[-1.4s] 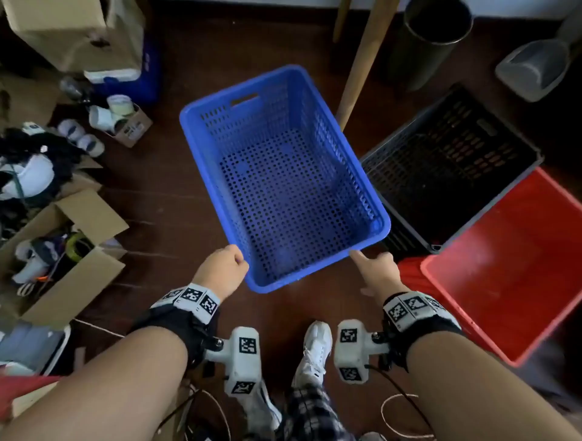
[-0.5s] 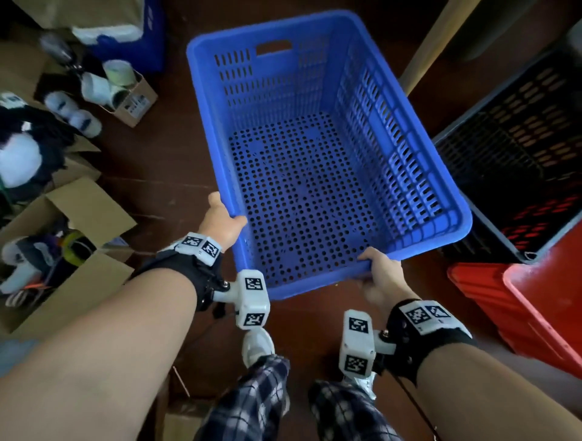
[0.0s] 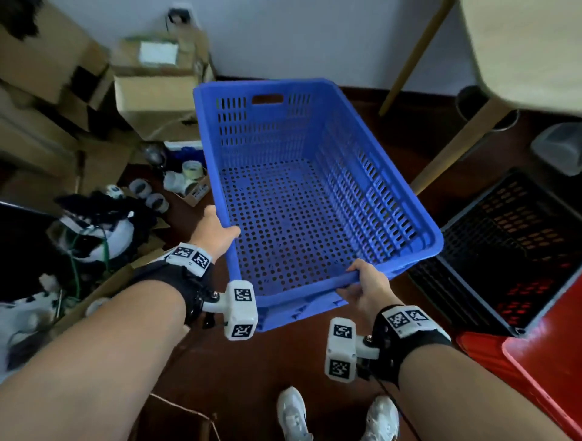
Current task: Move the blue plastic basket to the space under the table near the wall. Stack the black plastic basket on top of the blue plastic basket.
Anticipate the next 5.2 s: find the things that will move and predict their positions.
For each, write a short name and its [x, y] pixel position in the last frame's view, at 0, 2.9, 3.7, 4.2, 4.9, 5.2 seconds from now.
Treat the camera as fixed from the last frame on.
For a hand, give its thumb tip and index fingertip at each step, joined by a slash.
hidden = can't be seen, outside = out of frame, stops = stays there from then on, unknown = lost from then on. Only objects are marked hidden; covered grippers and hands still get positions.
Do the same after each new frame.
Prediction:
blue plastic basket: [305, 202] [316, 108] [310, 118] stops
left hand: [237, 227]/[228, 215] [266, 107]/[257, 105] outside [439, 36]/[435, 41] [545, 247]/[537, 242] [488, 282]/[460, 269]
right hand: [350, 275]/[365, 273] [316, 141]/[317, 139] [361, 18]/[358, 30] [550, 114]/[526, 124] outside [558, 320]/[570, 324]

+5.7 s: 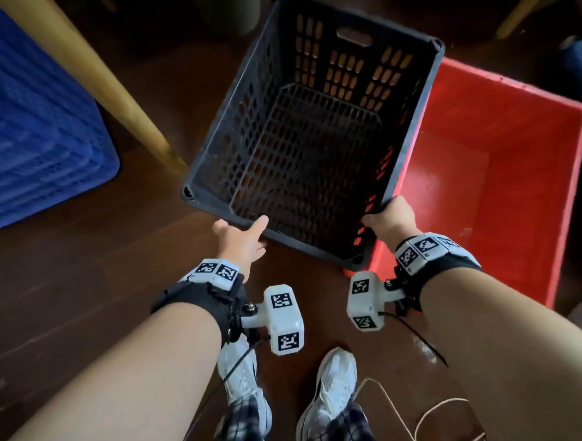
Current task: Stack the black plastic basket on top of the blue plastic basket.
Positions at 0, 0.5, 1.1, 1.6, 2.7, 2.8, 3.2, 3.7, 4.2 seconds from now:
black plastic basket: [316, 141] [270, 150] [26, 431] hidden hidden hidden hidden outside outside
left hand: [265, 221]/[231, 219] [207, 227]/[177, 225] outside unknown
right hand: [365, 219]/[379, 212] [339, 204]/[349, 196] outside/[315, 395] unknown

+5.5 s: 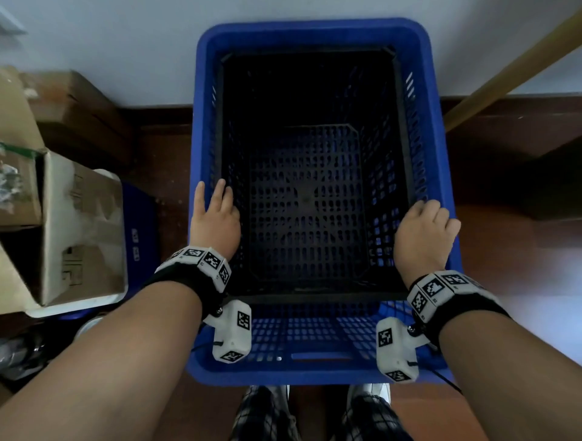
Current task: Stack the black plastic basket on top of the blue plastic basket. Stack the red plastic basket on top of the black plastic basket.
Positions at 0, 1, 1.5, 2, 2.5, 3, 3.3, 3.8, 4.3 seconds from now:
black plastic basket: [311, 182] [332, 190] stops

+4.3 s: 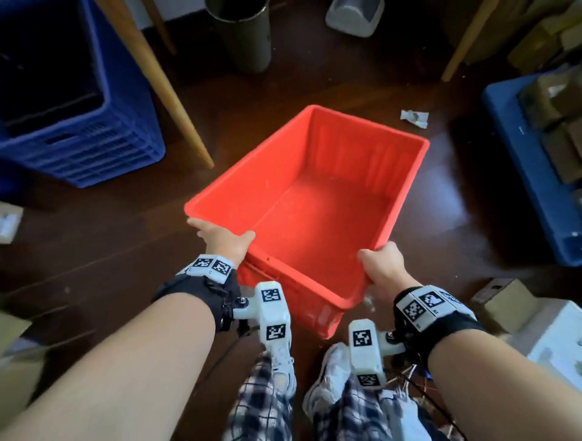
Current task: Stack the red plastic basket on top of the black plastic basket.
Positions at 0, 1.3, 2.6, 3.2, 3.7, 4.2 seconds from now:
red plastic basket: [309, 214] outside outside outside [1, 15] [3, 17]
left hand: [254, 231]/[191, 225] outside outside outside outside outside
right hand: [355, 253]/[364, 253] outside outside outside outside [13, 15]/outside

